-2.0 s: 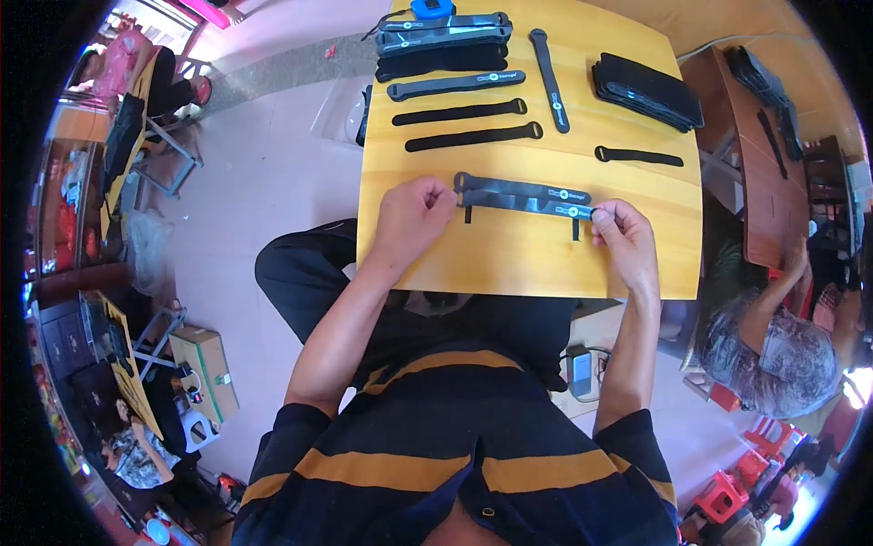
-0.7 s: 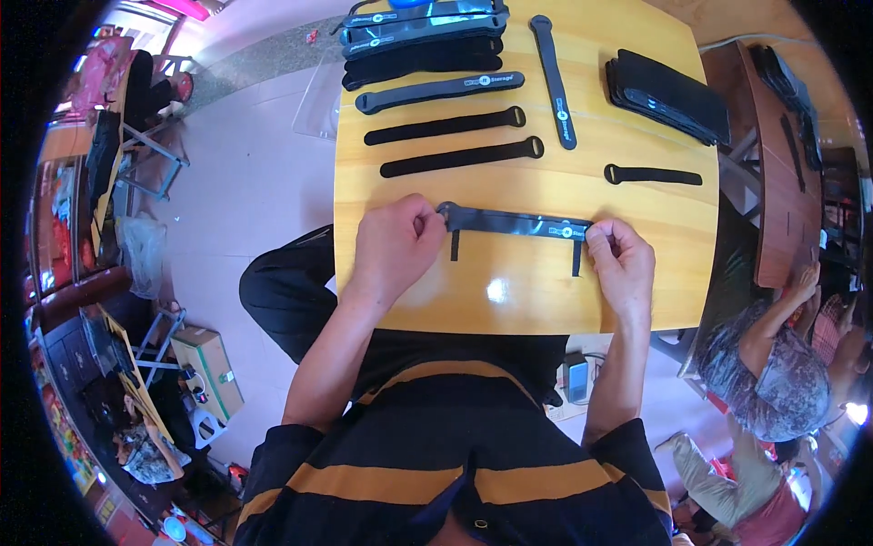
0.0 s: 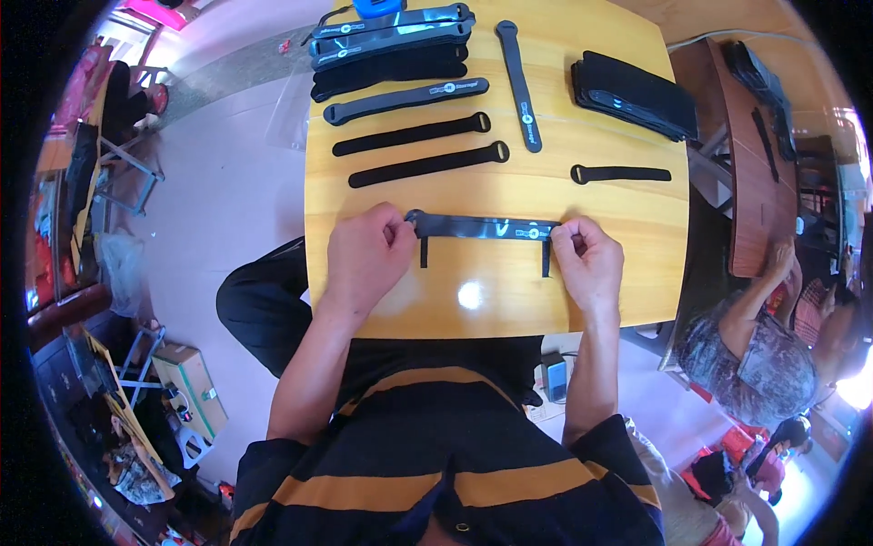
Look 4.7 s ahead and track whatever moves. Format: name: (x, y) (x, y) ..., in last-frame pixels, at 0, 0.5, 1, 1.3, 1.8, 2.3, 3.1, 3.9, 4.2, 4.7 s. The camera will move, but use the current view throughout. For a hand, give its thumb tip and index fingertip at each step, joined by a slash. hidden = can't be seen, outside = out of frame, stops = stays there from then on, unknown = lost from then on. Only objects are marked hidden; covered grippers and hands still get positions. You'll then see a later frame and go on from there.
left hand: (407, 227)/(399, 233) (409, 225)/(400, 234) (410, 222)/(400, 226) (414, 220)/(401, 227) (418, 215)/(402, 220) (419, 214)/(404, 218) (483, 170)/(481, 159) (448, 168)/(468, 137) (452, 173)/(467, 147) (434, 159)/(434, 131)
right hand: (558, 230)/(560, 237) (558, 228)/(563, 238) (558, 225)/(567, 234) (573, 222)/(585, 216) (439, 162)/(459, 113) (522, 162)/(551, 121) (529, 165)/(546, 126) (533, 167)/(549, 130) (541, 165)/(558, 132) (594, 169)/(603, 145)

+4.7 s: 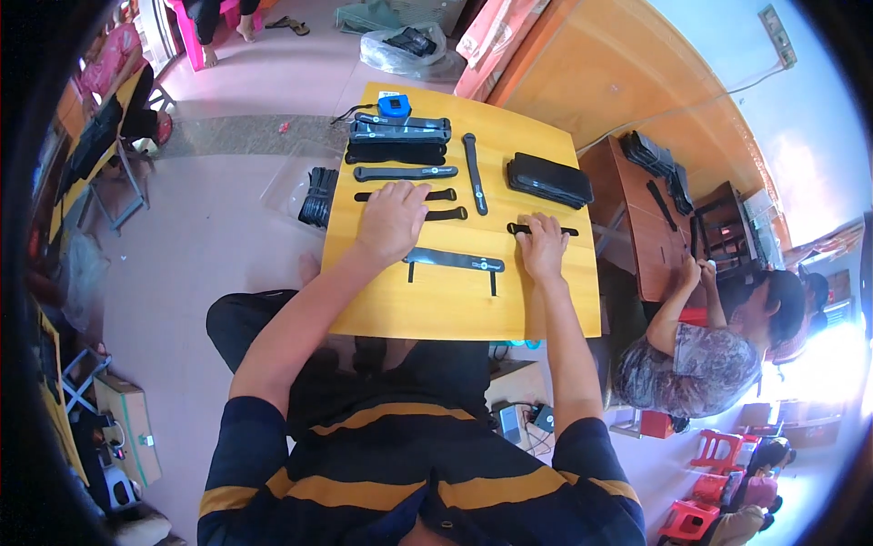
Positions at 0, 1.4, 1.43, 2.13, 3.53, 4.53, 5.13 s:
black hook-and-loop strap with buckle: (543, 229) (434, 295) (434, 296) (457, 276) (451, 265) stops
left hand: (423, 211)/(426, 192) (424, 295)/(422, 299) (423, 295)/(421, 299) (395, 272)/(393, 278) (392, 266)/(385, 273) stops
right hand: (522, 236)/(528, 218) (438, 310)/(445, 302) (437, 310)/(444, 302) (495, 288)/(497, 291) (497, 278)/(500, 286) stops

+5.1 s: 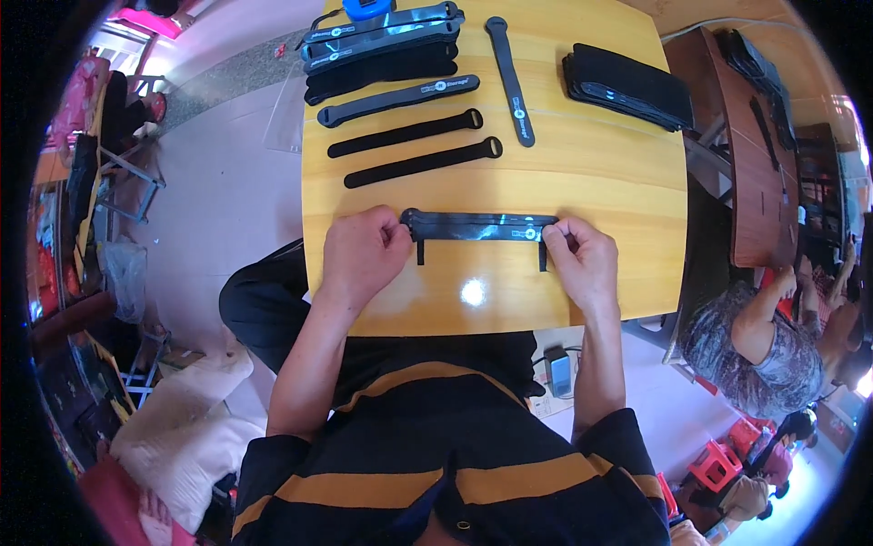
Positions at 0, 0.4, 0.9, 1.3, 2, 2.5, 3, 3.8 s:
left hand: (402, 228)/(393, 239) (402, 227)/(392, 235) (404, 221)/(397, 225) (410, 216)/(405, 217) (409, 213)/(398, 219) (524, 185)/(535, 171) (476, 179)/(498, 152) (410, 177)/(402, 152)
right hand: (549, 231)/(552, 241) (549, 226)/(554, 239) (575, 215)/(588, 227) (433, 174)/(440, 131) (535, 153)/(544, 125) (534, 159)/(542, 125) (541, 158)/(546, 128) (579, 163)/(595, 136)

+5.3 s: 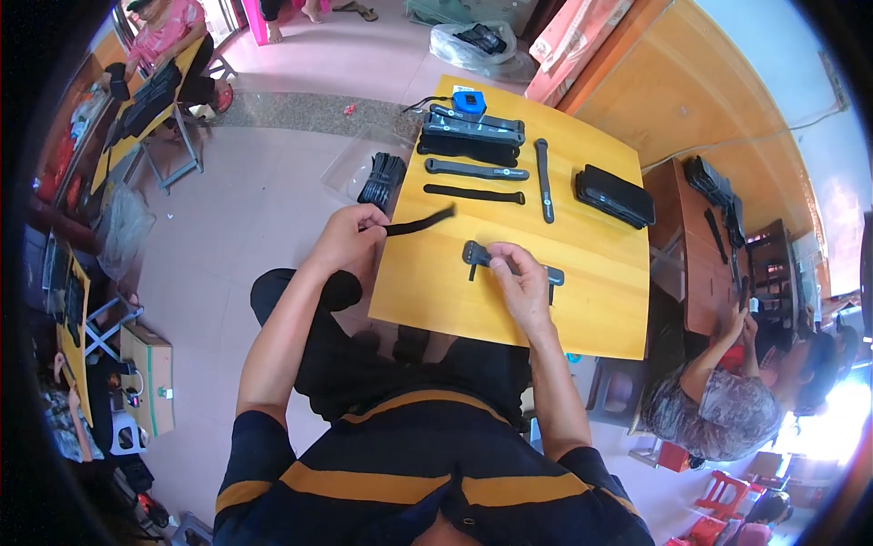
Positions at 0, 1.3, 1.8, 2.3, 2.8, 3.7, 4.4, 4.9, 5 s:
black hook-and-loop strap with buckle: (413, 225) (511, 281) (512, 286) (522, 278) (521, 267) (513, 268) stops
left hand: (379, 230)/(383, 226) (460, 272)/(463, 269) (465, 280)/(461, 284) (453, 268)/(448, 272) stops
right hand: (497, 260)/(496, 249) (505, 287)/(505, 286) (502, 298)/(503, 297) (545, 301)/(545, 301) (554, 291)/(554, 292) stops

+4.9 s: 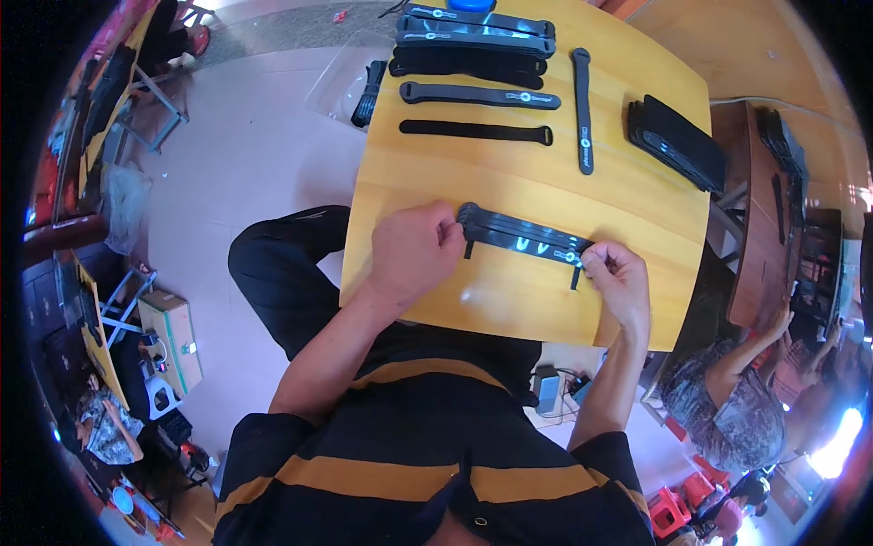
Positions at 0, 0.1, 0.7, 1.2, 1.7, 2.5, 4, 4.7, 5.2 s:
left hand: (455, 227)/(445, 230) (453, 227)/(443, 231) (454, 224)/(444, 228) (454, 225)/(444, 229) (454, 226)/(443, 229) (460, 215)/(446, 218) (502, 174)/(494, 175) (500, 182)/(502, 178) (564, 199)/(570, 184)
right hand: (585, 256)/(584, 263) (583, 254)/(583, 262) (581, 254)/(583, 263) (582, 253)/(583, 261) (581, 250)/(582, 259) (584, 243)/(585, 251) (534, 172)/(548, 133) (592, 193)/(599, 162) (593, 194)/(603, 162)

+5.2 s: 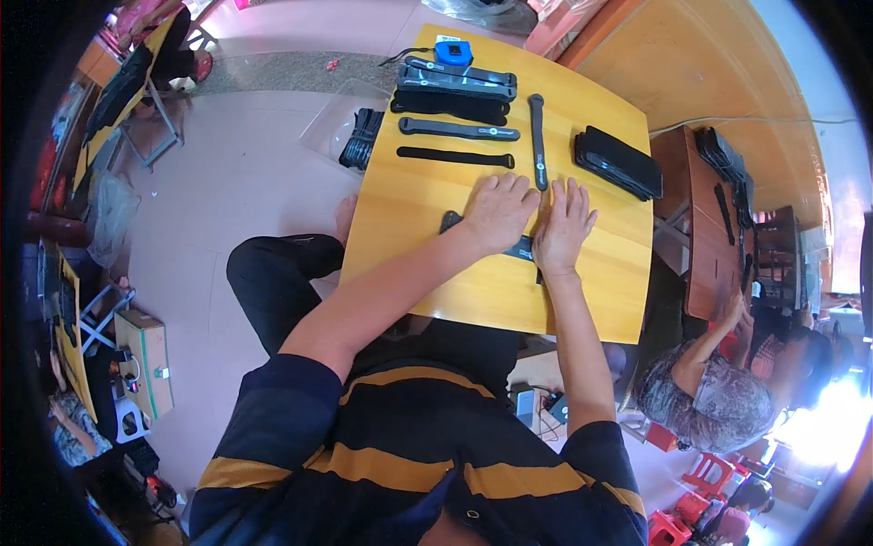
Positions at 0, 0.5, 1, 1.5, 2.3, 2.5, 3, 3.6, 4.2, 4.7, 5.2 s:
black hook-and-loop strap with buckle: (456, 157) (456, 157) (456, 157) (456, 157) (456, 157) (456, 157) (456, 157) (447, 161) (442, 173) (464, 275) (481, 279)
left hand: (526, 213)/(530, 201) (489, 202)/(491, 193) (467, 192)/(470, 180) (477, 194)/(480, 184) (473, 195)/(478, 179) (458, 177)/(461, 153) (458, 166)/(461, 154) (438, 163)/(433, 159) (428, 187)/(423, 183) (458, 273)/(462, 269) (474, 292)/(478, 285)
right hand: (550, 211)/(556, 183) (552, 209)/(556, 183) (550, 207)/(556, 183) (522, 196)/(528, 167) (579, 220)/(593, 199) (519, 222)/(517, 200) unknown

